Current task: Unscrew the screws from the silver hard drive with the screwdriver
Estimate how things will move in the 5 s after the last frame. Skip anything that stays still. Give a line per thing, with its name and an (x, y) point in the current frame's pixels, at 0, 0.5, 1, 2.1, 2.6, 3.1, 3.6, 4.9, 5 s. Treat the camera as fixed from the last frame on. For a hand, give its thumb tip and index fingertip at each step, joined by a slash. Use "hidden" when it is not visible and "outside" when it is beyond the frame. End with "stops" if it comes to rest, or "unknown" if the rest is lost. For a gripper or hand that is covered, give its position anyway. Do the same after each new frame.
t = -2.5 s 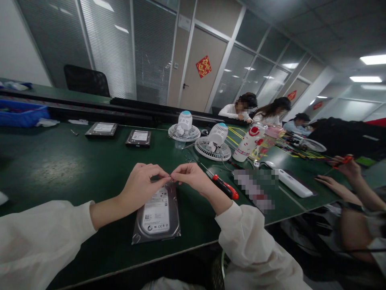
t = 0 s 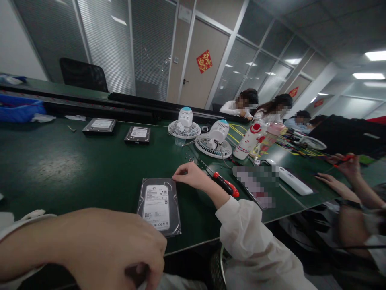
red and black screwdriver: (221, 180) (221, 180) (220, 179) (220, 139) (205, 145) (188, 142) (190, 142) (194, 143) (191, 144)
right hand: (172, 178)/(172, 180) (179, 168)/(178, 174) (223, 187)/(228, 184) (231, 122)/(236, 115) (203, 131)/(217, 128) (183, 132)/(198, 112) (188, 131)/(205, 113) (193, 133)/(209, 117) (189, 134)/(204, 117)

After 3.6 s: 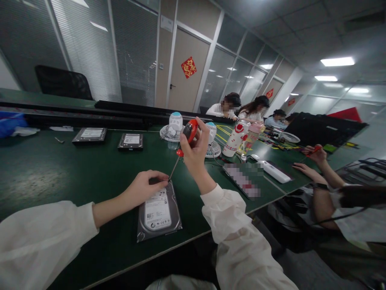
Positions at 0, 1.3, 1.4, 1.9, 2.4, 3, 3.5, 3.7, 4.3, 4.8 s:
red and black screwdriver: (183, 145) (189, 145) (185, 146) (183, 147) (181, 148) (177, 148) (175, 148) (174, 148) (175, 147) (178, 148)
right hand: (181, 136)/(195, 119) (186, 137)/(198, 122) (182, 138)/(194, 123) (180, 140)/(191, 125) (177, 142)/(189, 125) (175, 139)/(184, 124) (172, 141)/(181, 122) (175, 139)/(179, 121) (177, 137)/(180, 120) (177, 139)/(184, 123)

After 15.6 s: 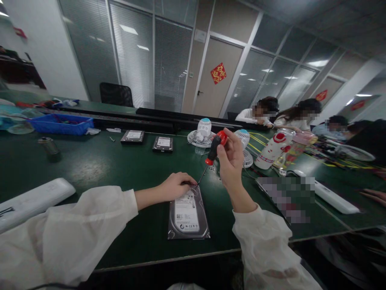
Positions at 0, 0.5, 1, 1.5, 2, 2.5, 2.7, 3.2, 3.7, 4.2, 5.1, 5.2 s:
right hand: (219, 146)/(224, 130) (222, 146)/(225, 129) (218, 147)/(225, 131) (219, 147)/(227, 130) (221, 146)/(225, 130) (218, 147)/(228, 129) (223, 146)/(226, 129) (219, 146)/(228, 130) (224, 146)/(227, 131) (226, 147)/(228, 132) (221, 149)/(227, 132) (222, 149)/(228, 132)

